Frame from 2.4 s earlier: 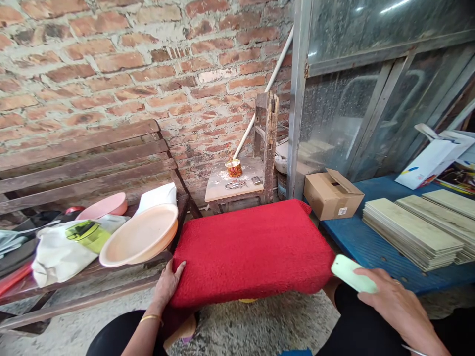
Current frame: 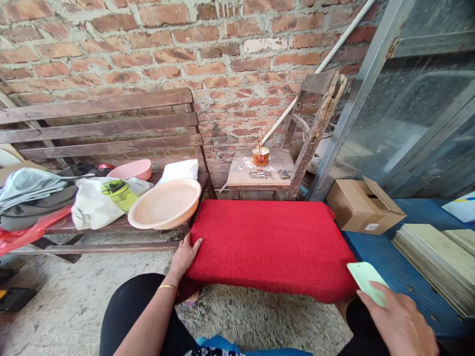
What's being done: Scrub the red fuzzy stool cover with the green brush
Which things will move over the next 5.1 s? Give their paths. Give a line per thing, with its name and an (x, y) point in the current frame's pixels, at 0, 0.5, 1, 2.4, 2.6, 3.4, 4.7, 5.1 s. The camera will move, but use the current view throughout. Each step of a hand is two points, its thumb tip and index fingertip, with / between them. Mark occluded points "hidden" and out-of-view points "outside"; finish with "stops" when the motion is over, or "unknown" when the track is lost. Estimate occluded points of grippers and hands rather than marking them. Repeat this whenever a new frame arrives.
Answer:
light green scrub brush: (369, 284) (230, 267) (271, 252) (281, 224) (308, 229) (293, 217) hidden (221, 212)
left hand: (199, 237)/(190, 233) (201, 238)/(191, 234) (192, 234)/(193, 239) (194, 243)/(197, 244) (194, 243)/(198, 245) (192, 245)/(197, 245) (195, 251)/(193, 246) (192, 256)/(192, 244)
right hand: (365, 286)/(370, 282) (238, 280)/(232, 270) (272, 265)/(273, 257) (280, 231)/(283, 228) (302, 231)/(305, 231) (293, 223)/(295, 220) unknown

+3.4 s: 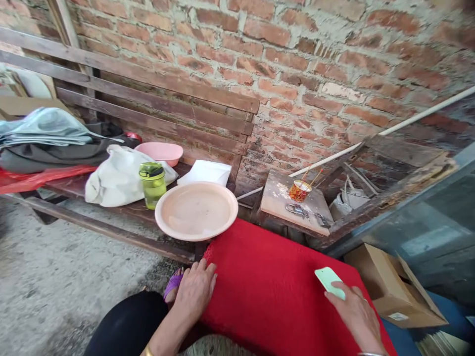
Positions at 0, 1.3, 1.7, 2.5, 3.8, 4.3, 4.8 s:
light green scrub brush: (331, 283) hidden (247, 241) (378, 313) (323, 289) (255, 253) (359, 324)
left hand: (211, 275)/(213, 274) (208, 282)/(204, 271) (203, 287)/(203, 268) (206, 283)/(204, 269) stops

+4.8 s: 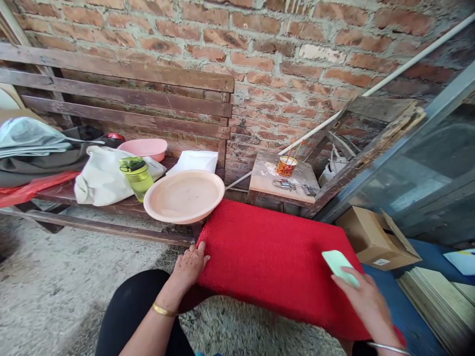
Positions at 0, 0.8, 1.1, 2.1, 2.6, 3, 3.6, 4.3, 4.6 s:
light green scrub brush: (341, 268) (323, 281) (314, 287) outside (255, 293) (258, 291) (262, 289) (255, 292) (309, 312)
left hand: (205, 256)/(203, 247) (205, 254)/(202, 247) (205, 248)/(198, 235) (209, 246)/(201, 237) (211, 247)/(203, 238) (206, 254)/(203, 241) (197, 255)/(201, 247) (190, 251)/(193, 250) (191, 252)/(195, 252)

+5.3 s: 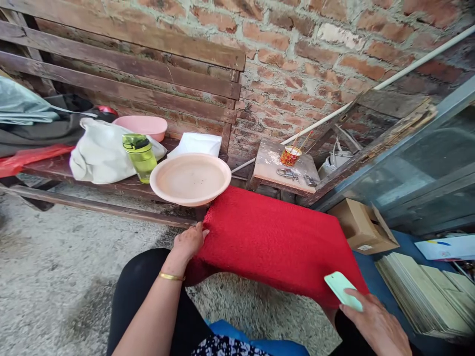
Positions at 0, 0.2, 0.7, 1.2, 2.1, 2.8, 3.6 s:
light green scrub brush: (344, 291) (306, 276) (379, 310) (380, 309) hidden (261, 236) (335, 277)
right hand: (342, 301)/(339, 288) (311, 292)/(308, 278) (379, 319)/(375, 308) (383, 322)/(378, 311) unknown

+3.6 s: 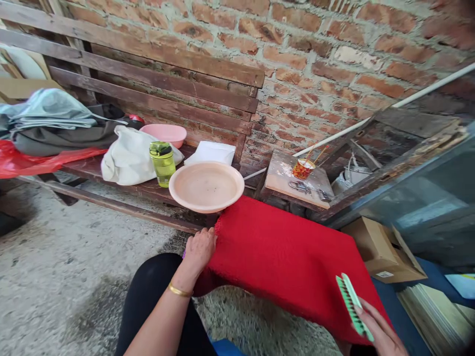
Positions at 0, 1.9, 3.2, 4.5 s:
light green scrub brush: (354, 307) (252, 247) (308, 237) (249, 218)
left hand: (215, 236)/(214, 235) (259, 245)/(261, 235) (312, 244)/(305, 230) (258, 224)/(248, 217)
right hand: (358, 306)/(351, 299) (322, 294)/(317, 292) (310, 299)/(306, 286) (331, 306)/(325, 292)

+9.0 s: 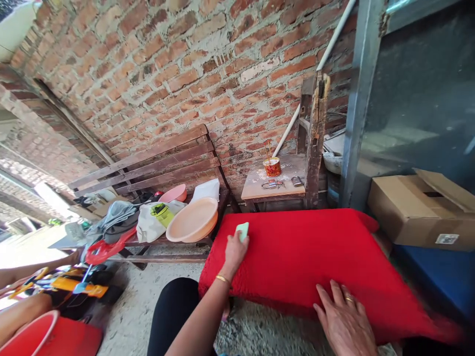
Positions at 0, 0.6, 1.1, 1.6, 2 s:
light green scrub brush: (241, 233) (304, 238) (274, 216) (286, 224) (322, 239)
left hand: (246, 237)/(241, 232) (310, 249)/(302, 236) (281, 221)/(273, 218) (290, 232)/(284, 224) (331, 252)/(320, 238)

